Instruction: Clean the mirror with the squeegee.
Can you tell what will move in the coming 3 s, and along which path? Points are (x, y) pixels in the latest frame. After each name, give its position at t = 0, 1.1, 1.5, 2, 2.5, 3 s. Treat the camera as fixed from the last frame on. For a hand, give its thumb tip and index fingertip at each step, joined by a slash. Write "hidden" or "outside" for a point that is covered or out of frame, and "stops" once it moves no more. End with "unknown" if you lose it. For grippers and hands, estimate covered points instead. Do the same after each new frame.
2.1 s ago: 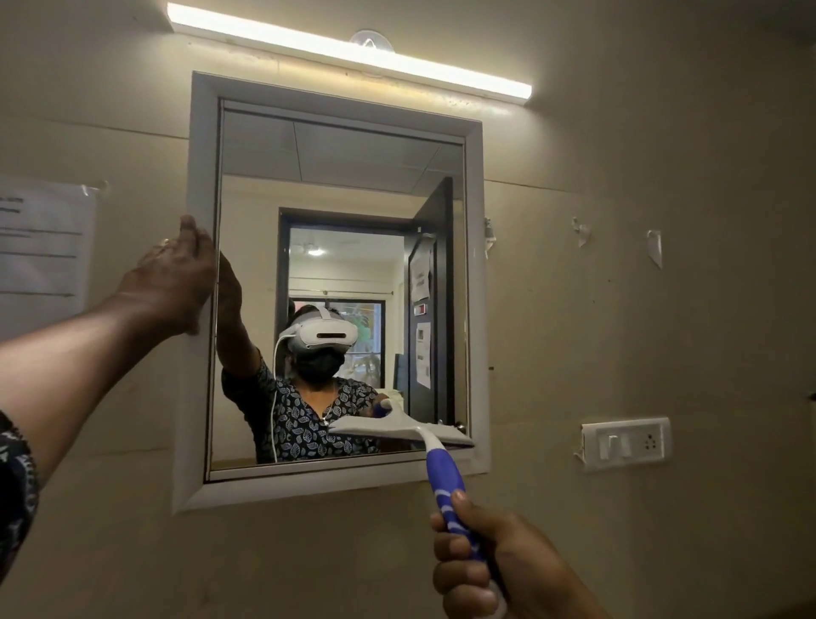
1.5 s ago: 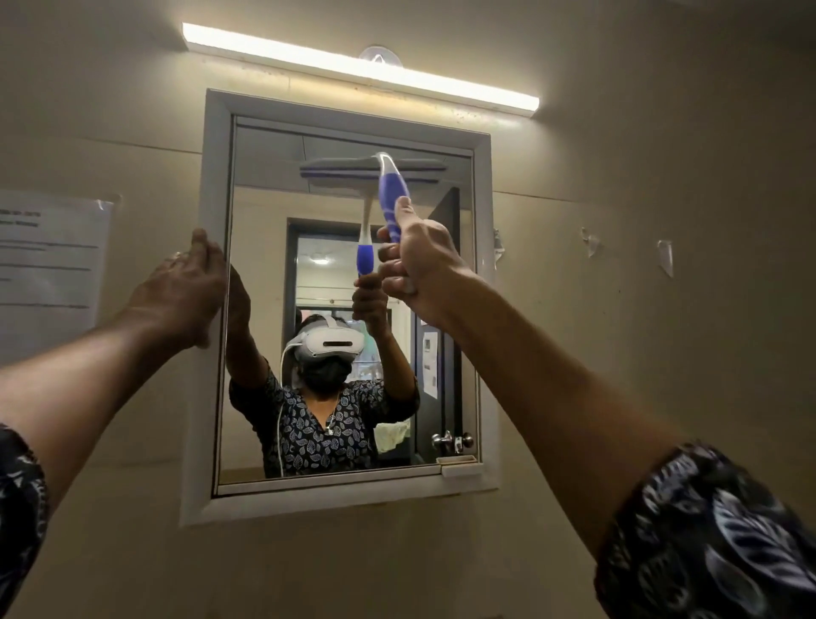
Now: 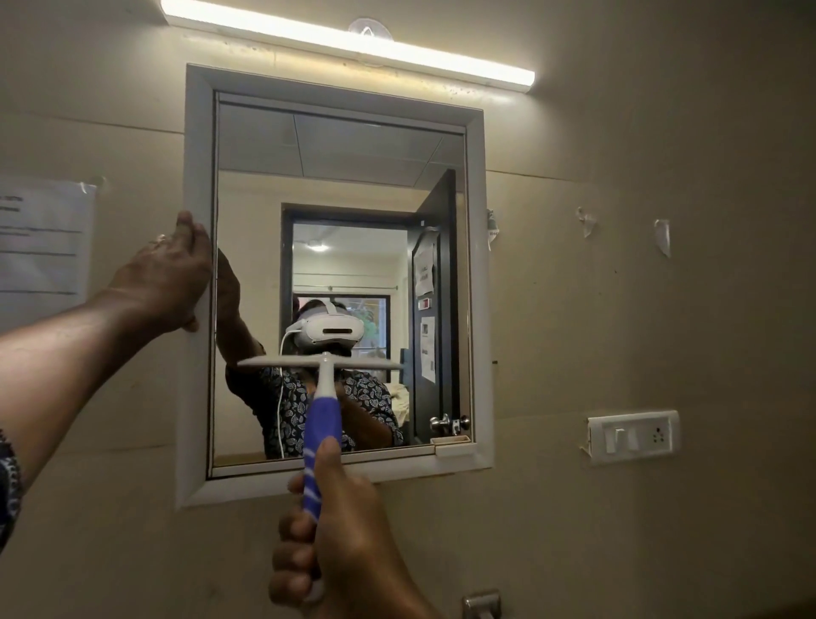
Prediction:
white squeegee with blue handle: (325, 397) (362, 154) (397, 149) (412, 279) (425, 477) (425, 248)
right hand: (329, 436)/(285, 488) (376, 192)/(348, 232) (411, 175)/(388, 210) (424, 315)/(394, 348) (429, 518)/(393, 549) (437, 270)/(409, 308)

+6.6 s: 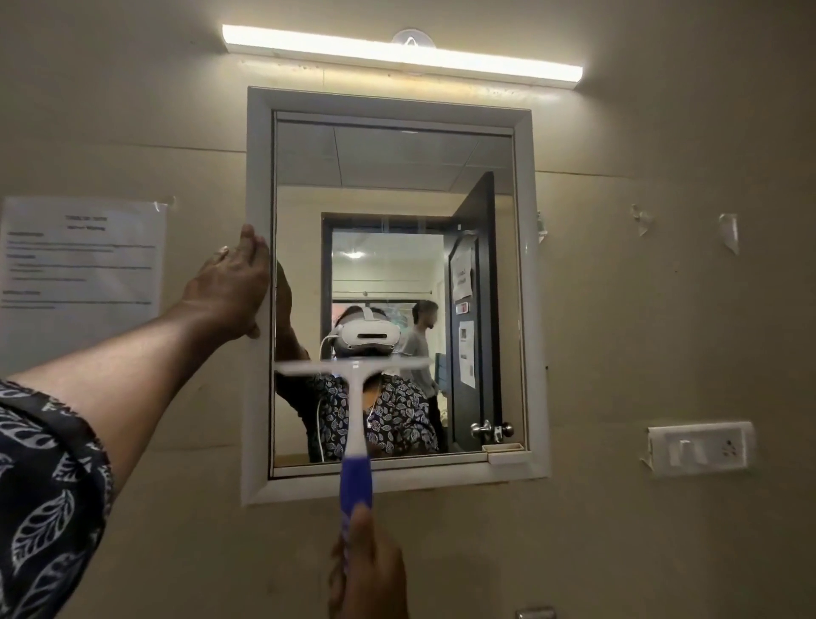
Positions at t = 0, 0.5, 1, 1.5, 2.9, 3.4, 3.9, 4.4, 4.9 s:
white squeegee with blue handle: hidden (413, 396) (426, 150) (406, 266) (469, 190) (468, 213) (468, 241) (403, 229) hidden

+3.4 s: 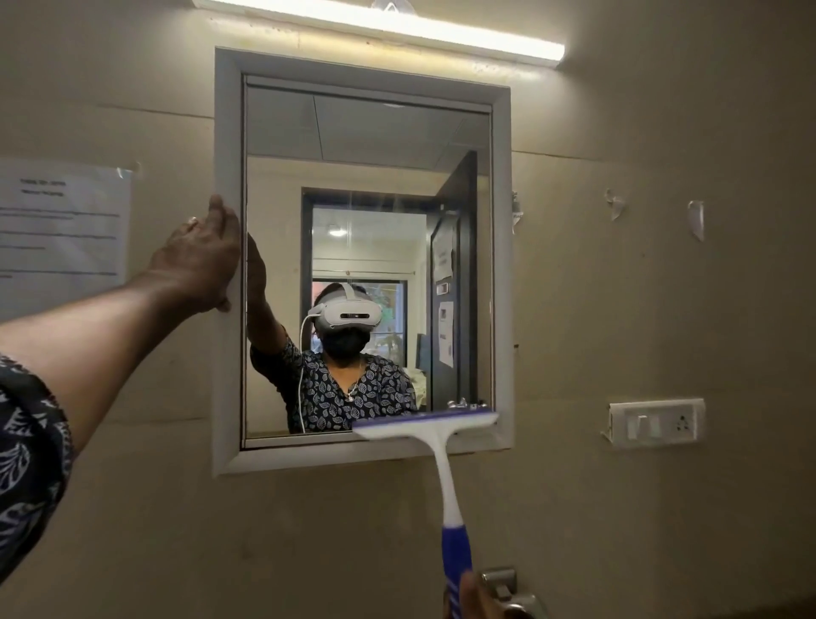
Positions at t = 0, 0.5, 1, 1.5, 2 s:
white squeegee with blue handle: (439, 189) (437, 217) (375, 204) hidden hidden

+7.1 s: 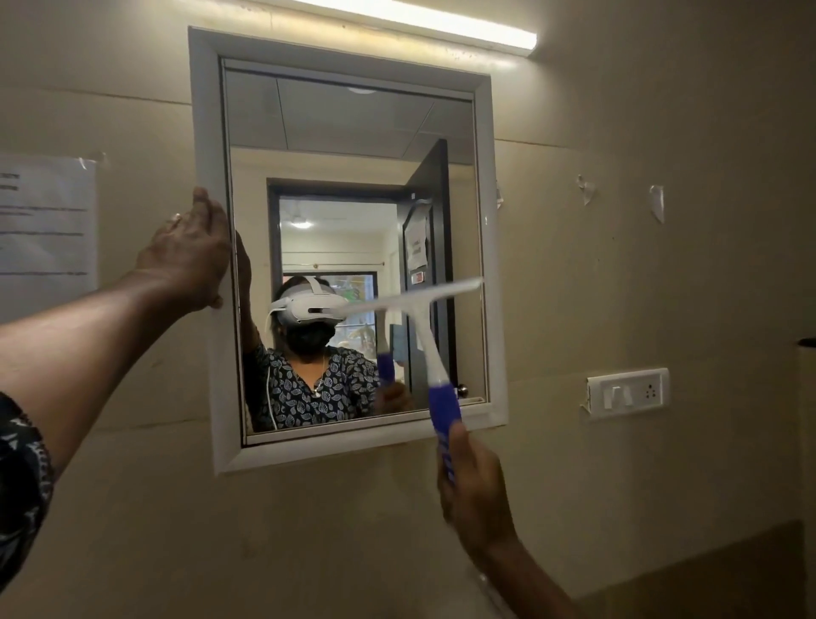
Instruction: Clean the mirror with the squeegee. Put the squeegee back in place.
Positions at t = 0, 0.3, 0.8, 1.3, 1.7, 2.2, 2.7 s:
white squeegee with blue handle: (439, 382) (415, 273) (453, 301) (677, 406) (775, 618) outside outside
left hand: (209, 302)/(207, 197) (254, 321)/(217, 228) (428, 390)/(375, 319) (665, 491)/(607, 427) outside outside outside
right hand: (457, 425)/(434, 454) (404, 329)/(415, 342) (451, 347)/(487, 315) (664, 466)/(656, 458) outside outside outside

